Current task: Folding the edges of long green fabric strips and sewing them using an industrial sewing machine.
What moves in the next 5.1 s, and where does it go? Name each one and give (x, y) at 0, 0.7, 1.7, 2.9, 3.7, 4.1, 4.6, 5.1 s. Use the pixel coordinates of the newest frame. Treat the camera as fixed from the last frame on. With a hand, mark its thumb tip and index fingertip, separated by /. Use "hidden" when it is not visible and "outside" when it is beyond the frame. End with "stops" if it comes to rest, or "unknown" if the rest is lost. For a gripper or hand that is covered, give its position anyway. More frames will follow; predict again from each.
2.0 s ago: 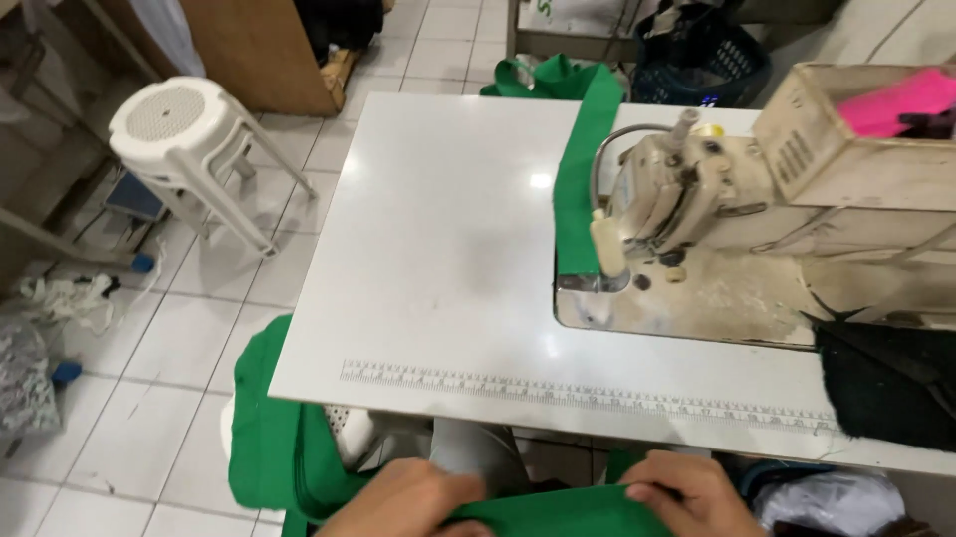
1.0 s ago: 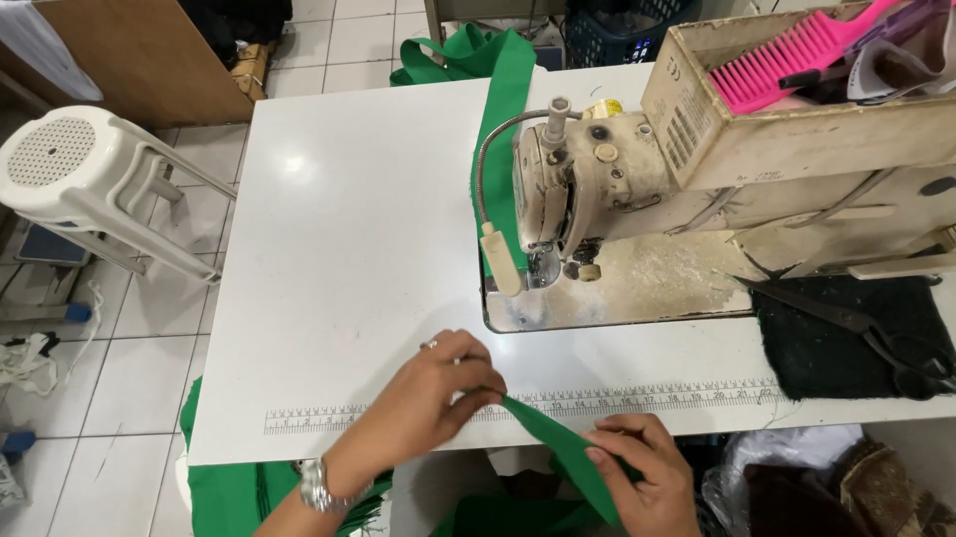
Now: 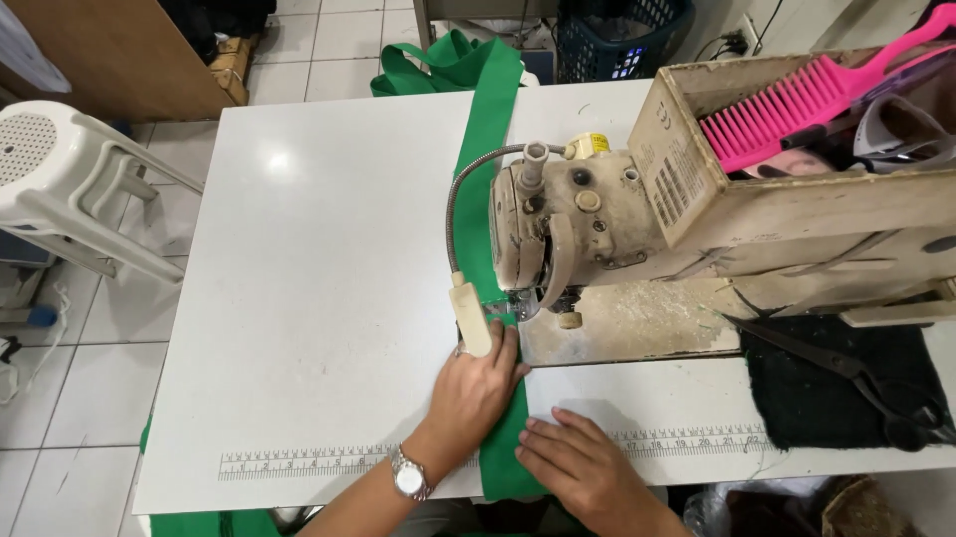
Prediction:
long green fabric strip: (505, 440) (509, 407) (501, 387) (515, 393) (507, 362) (490, 386) (501, 381) (505, 357)
left hand: (527, 366)/(512, 328) (507, 313)/(502, 288) (541, 496)/(534, 505) (520, 400)/(524, 370) (571, 508)/(549, 477) (470, 491)/(498, 492) (533, 514)/(538, 491) (527, 410)/(516, 372)
right hand: (537, 465)/(518, 454) (534, 391)/(519, 388) (532, 339)/(515, 318) (531, 413)/(527, 410) (530, 335)/(516, 314) (526, 362)/(502, 354) (543, 506)/(536, 492) (531, 403)/(530, 398)

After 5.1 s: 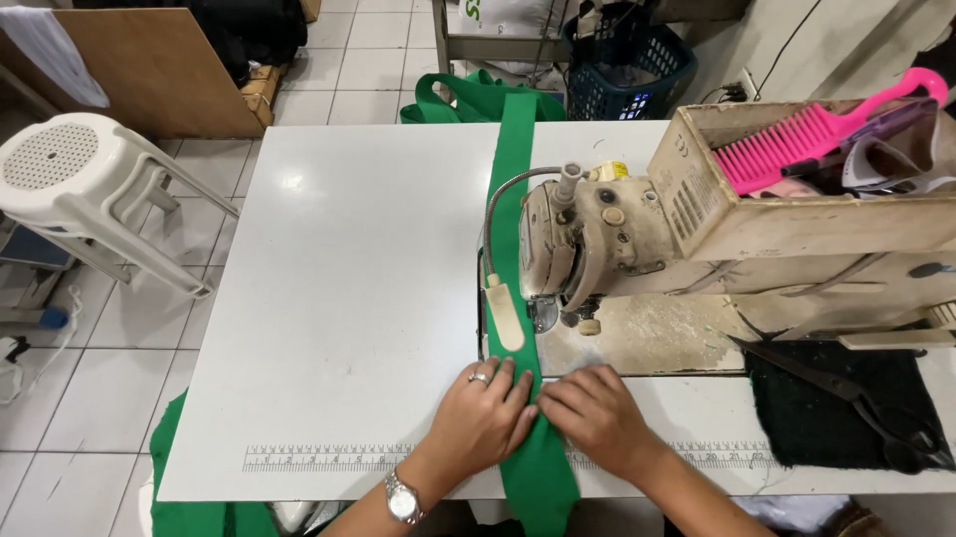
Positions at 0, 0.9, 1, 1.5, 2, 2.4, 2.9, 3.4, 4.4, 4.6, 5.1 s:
long green fabric strip: (520, 358) (510, 368) (516, 364) (518, 366) (515, 352) (518, 347) (522, 359) (507, 337) (511, 340) (510, 321) (512, 320)
left hand: (540, 407)/(530, 373) (531, 491)/(534, 490) (516, 488)/(527, 485) (521, 502)/(526, 495) (546, 466)/(554, 434) (543, 416)/(540, 383) (512, 339)/(515, 320) (538, 486)/(528, 484) (551, 464)/(549, 427) (547, 438)/(541, 400) (528, 352)/(522, 335)
right hand: (544, 401)/(543, 397) (566, 409)/(557, 379) (566, 413)/(553, 374) (541, 436)/(514, 426) (554, 470)/(552, 464) (547, 413)/(542, 407) (543, 350)/(535, 344) (547, 357)/(528, 334) (553, 480)/(548, 468) (544, 440)/(543, 431) (542, 366)/(534, 358)

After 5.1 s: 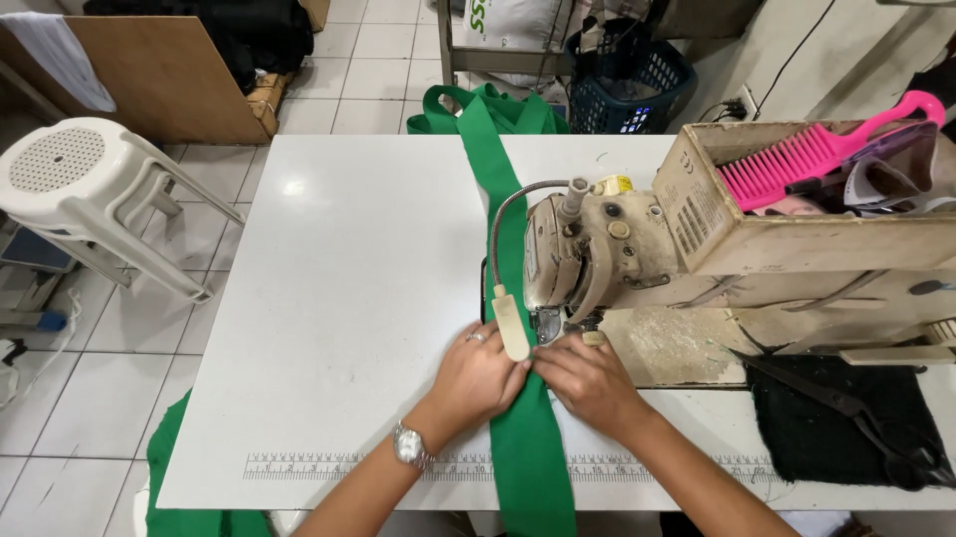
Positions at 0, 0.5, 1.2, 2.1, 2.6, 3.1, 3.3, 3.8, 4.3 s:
long green fabric strip: (514, 328) (512, 351) (455, 327) (508, 296) (510, 261) (512, 240) (514, 236) (512, 218) (483, 225)
left hand: (530, 360)/(523, 343) (540, 501)/(543, 499) (519, 483)/(522, 502) (551, 475)/(542, 421) (538, 381)/(527, 360) (536, 365)/(532, 370) (529, 366)/(533, 364) (538, 369)/(529, 356) (505, 386)/(505, 368)
right hand: (543, 374)/(535, 366) (552, 361)/(532, 341) (535, 469)/(519, 445) (546, 466)/(541, 448) (541, 381)/(534, 370) (542, 356)/(531, 343) (540, 356)/(534, 351) (536, 368)/(539, 352) (557, 375)/(551, 353)

